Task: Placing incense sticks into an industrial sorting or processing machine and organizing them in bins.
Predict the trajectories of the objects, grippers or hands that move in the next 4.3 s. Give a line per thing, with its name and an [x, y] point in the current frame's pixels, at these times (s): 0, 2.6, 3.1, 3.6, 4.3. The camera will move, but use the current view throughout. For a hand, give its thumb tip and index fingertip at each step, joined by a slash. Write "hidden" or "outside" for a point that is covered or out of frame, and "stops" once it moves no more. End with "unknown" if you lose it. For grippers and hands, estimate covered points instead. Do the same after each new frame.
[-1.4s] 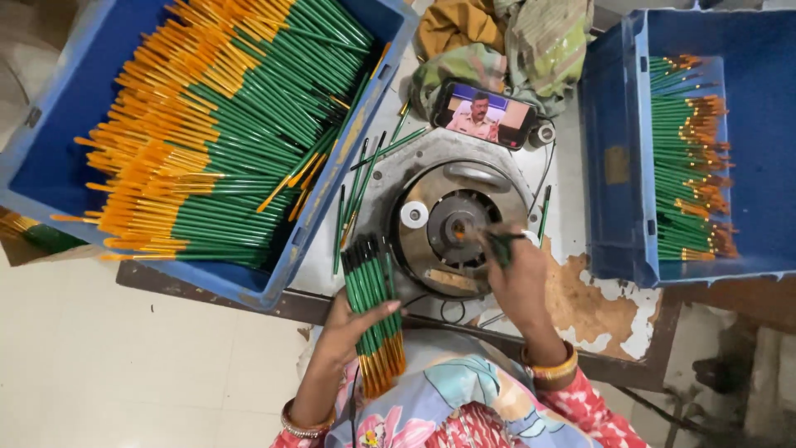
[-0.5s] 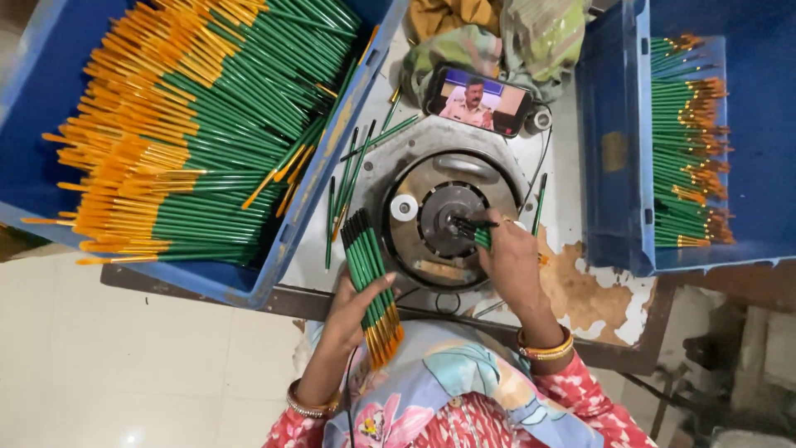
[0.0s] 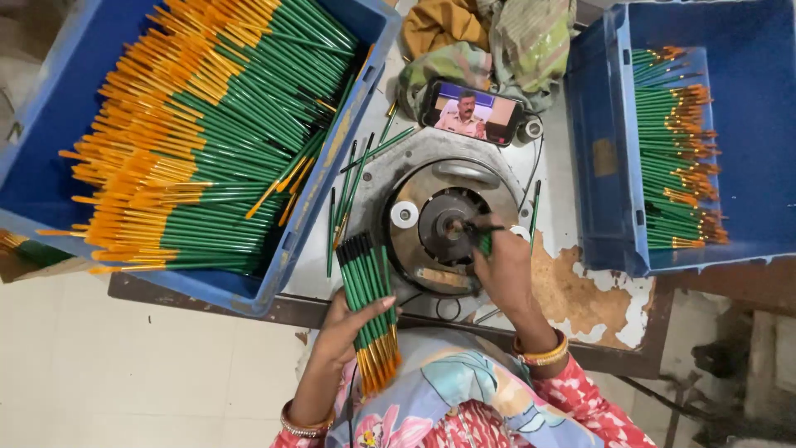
bunch of green paintbrushes with orange tips: [369, 311] hidden hidden [420, 243] [369, 327]

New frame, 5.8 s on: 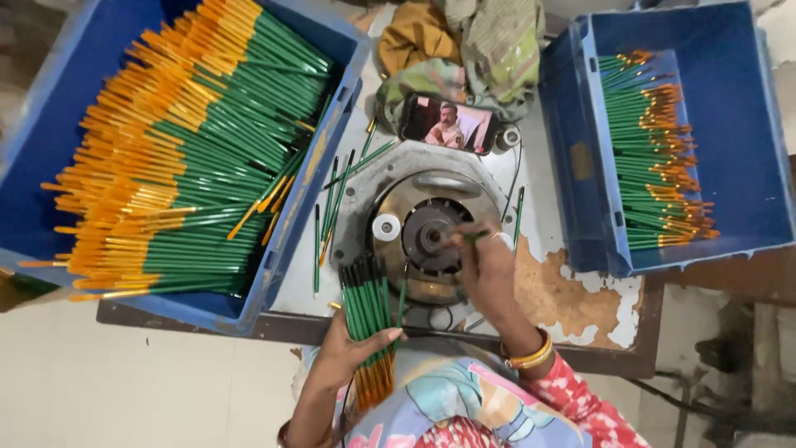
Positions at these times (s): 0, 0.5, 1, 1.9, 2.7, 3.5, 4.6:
bunch of green paintbrushes with orange tips: [368, 326] [360, 313] [362, 313] [363, 311] [359, 311] [365, 307] [359, 320]
small bunch of green paintbrushes: [473, 241] [557, 248] [464, 244] [546, 237] [457, 245] [550, 237] [480, 252]
left hand: [392, 334]/[387, 311] [382, 309]/[374, 288] [378, 305]/[371, 293] [386, 313]/[376, 292] [375, 304]/[370, 298] [389, 313]/[380, 295] [380, 315]/[374, 300]
right hand: [455, 247]/[453, 239] [534, 241]/[528, 239] [456, 248]/[462, 236] [516, 254]/[518, 250] [454, 253]/[454, 233] [519, 249]/[514, 240] [463, 259]/[462, 248]

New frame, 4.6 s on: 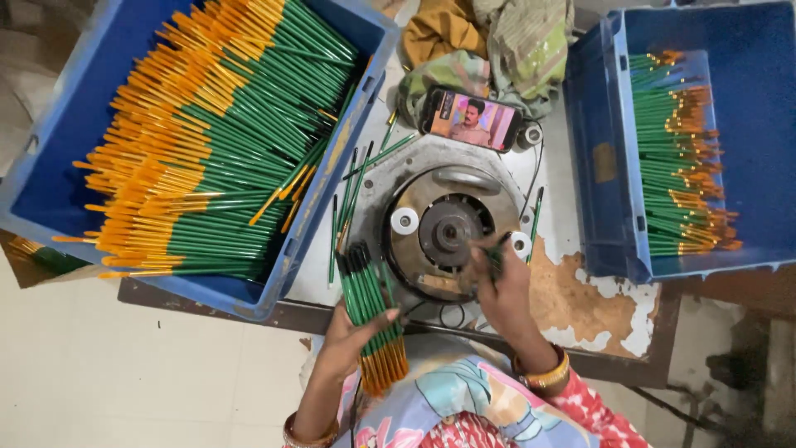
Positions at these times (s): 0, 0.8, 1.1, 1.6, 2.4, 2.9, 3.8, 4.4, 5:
small bunch of green paintbrushes: [494, 256] [568, 273] [475, 255] [475, 247] [477, 249] [473, 251] [477, 250] [472, 248] [562, 257]
left hand: [391, 313]/[386, 298] [386, 309]/[377, 287] [396, 312]/[391, 296] [391, 304]/[389, 298] [397, 300]/[390, 286] [382, 300]/[379, 291] [393, 302]/[389, 293] [384, 303]/[379, 294] [395, 310]/[388, 286]
right hand: [476, 262]/[476, 251] [532, 257]/[532, 245] [476, 266]/[475, 244] [477, 252]/[478, 232] [484, 261]/[485, 237] [470, 259]/[474, 237] [486, 259]/[487, 236] [476, 257]/[479, 236] [530, 248]/[541, 244]

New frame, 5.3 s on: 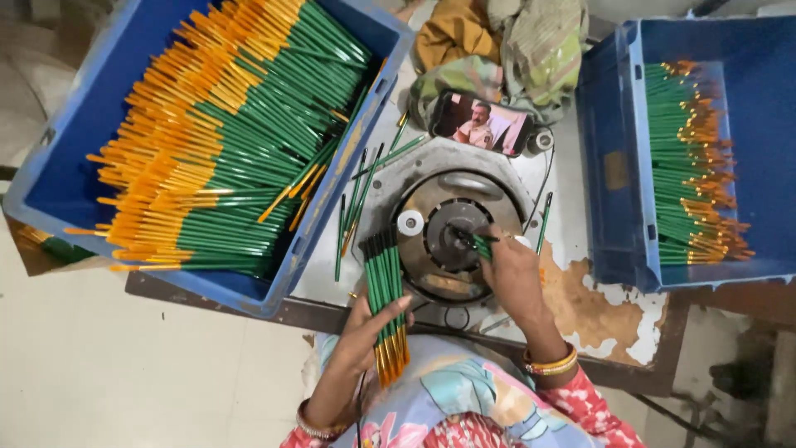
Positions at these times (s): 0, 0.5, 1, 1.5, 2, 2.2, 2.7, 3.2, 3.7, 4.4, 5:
small bunch of green paintbrushes: [484, 246] [476, 242] [547, 247] [478, 242] [488, 238] [453, 304] [482, 246] [477, 245] [471, 291] [479, 248] [518, 255]
left hand: [403, 301]/[395, 285] [393, 299]/[389, 291] [404, 301]/[400, 286] [400, 296]/[395, 290] [399, 301]/[397, 292] [418, 321]/[412, 304] [403, 298]/[399, 285] [390, 298]/[383, 285] [417, 318]/[410, 293] [398, 304]/[392, 288] [409, 306]/[406, 291]
right hand: [483, 254]/[485, 227] [477, 251]/[483, 227] [509, 263]/[516, 248] [478, 257]/[481, 229] [478, 252]/[489, 233] [452, 295]/[460, 272] [489, 255]/[494, 231] [472, 255]/[482, 230] [458, 295]/[467, 281] [477, 257]/[482, 230] [491, 263]/[497, 250]

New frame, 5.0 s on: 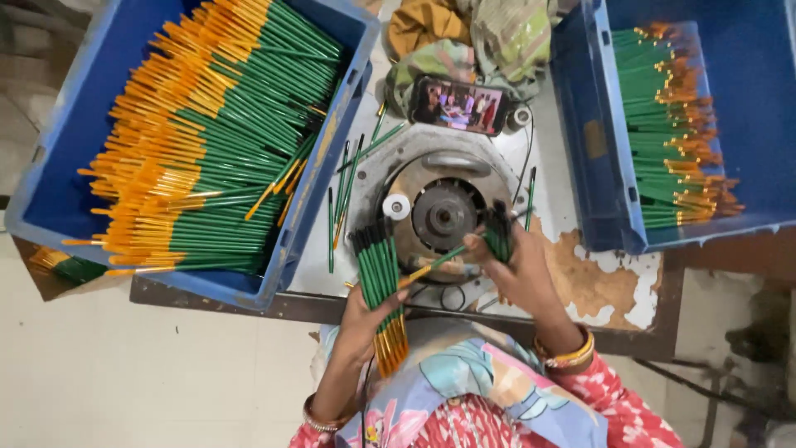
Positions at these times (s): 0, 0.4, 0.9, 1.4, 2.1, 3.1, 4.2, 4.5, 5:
bunch of green paintbrushes with orange tips: [379, 296] [405, 301] [449, 273] [480, 275] [350, 269] [211, 170] hidden hidden hidden
small bunch of green paintbrushes: [500, 236] [513, 251] [546, 246] [577, 272] [710, 182] [670, 166] stops
thick bundle of green paintbrushes with orange tips: hidden hidden hidden hidden hidden hidden [162, 163] [150, 173] [168, 90]
left hand: [403, 297]/[399, 283] [430, 307]/[430, 293] [478, 290]/[475, 254] [503, 284]/[495, 266] [372, 260]/[362, 235] [230, 201]/[213, 145] [206, 173]/[214, 144] [198, 184]/[203, 155] [230, 106]/[179, 46]
right hand: [477, 248]/[483, 234] [476, 243]/[481, 256] [510, 223]/[495, 224] [537, 254]/[528, 253] [654, 188]/[666, 161] [653, 213]/[658, 211] [645, 196]/[649, 199] stops

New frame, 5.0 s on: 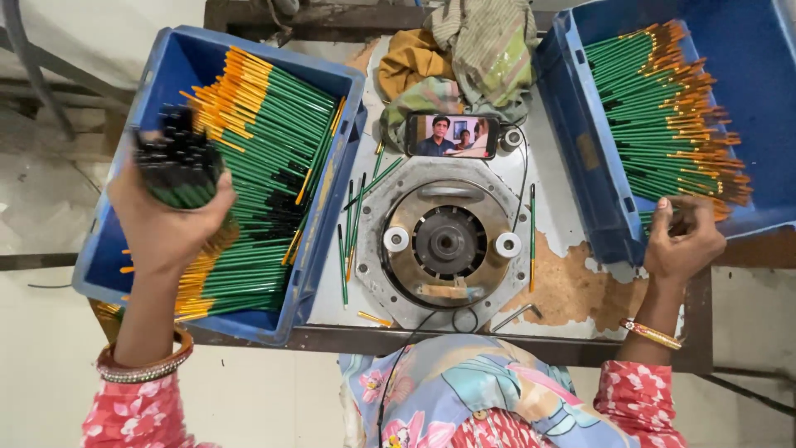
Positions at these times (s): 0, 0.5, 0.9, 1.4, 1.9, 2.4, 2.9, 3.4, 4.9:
thick bundle of green paintbrushes with orange tips: [187, 180] [229, 200] [178, 202] [170, 219] [364, 278] [422, 346] [400, 332] [401, 342] [402, 344]
single green paintbrush: hidden hidden hidden hidden hidden hidden [469, 253] [482, 247] [489, 251]
left hand: [238, 183]/[191, 145] [238, 182]/[184, 168] [118, 184]/[125, 184] [88, 205]/[105, 201] [334, 251]/[323, 229] [432, 333]/[428, 294] [414, 317]/[400, 288] [410, 324]/[404, 295] [413, 324]/[404, 305]
right hand: [664, 204]/[668, 210] [670, 216]/[672, 221] [670, 206]/[678, 211] [655, 197]/[648, 187] [449, 240]/[416, 258] [382, 302]/[377, 289] [494, 244]/[496, 240] [492, 251]/[492, 244] [496, 258]/[499, 248]

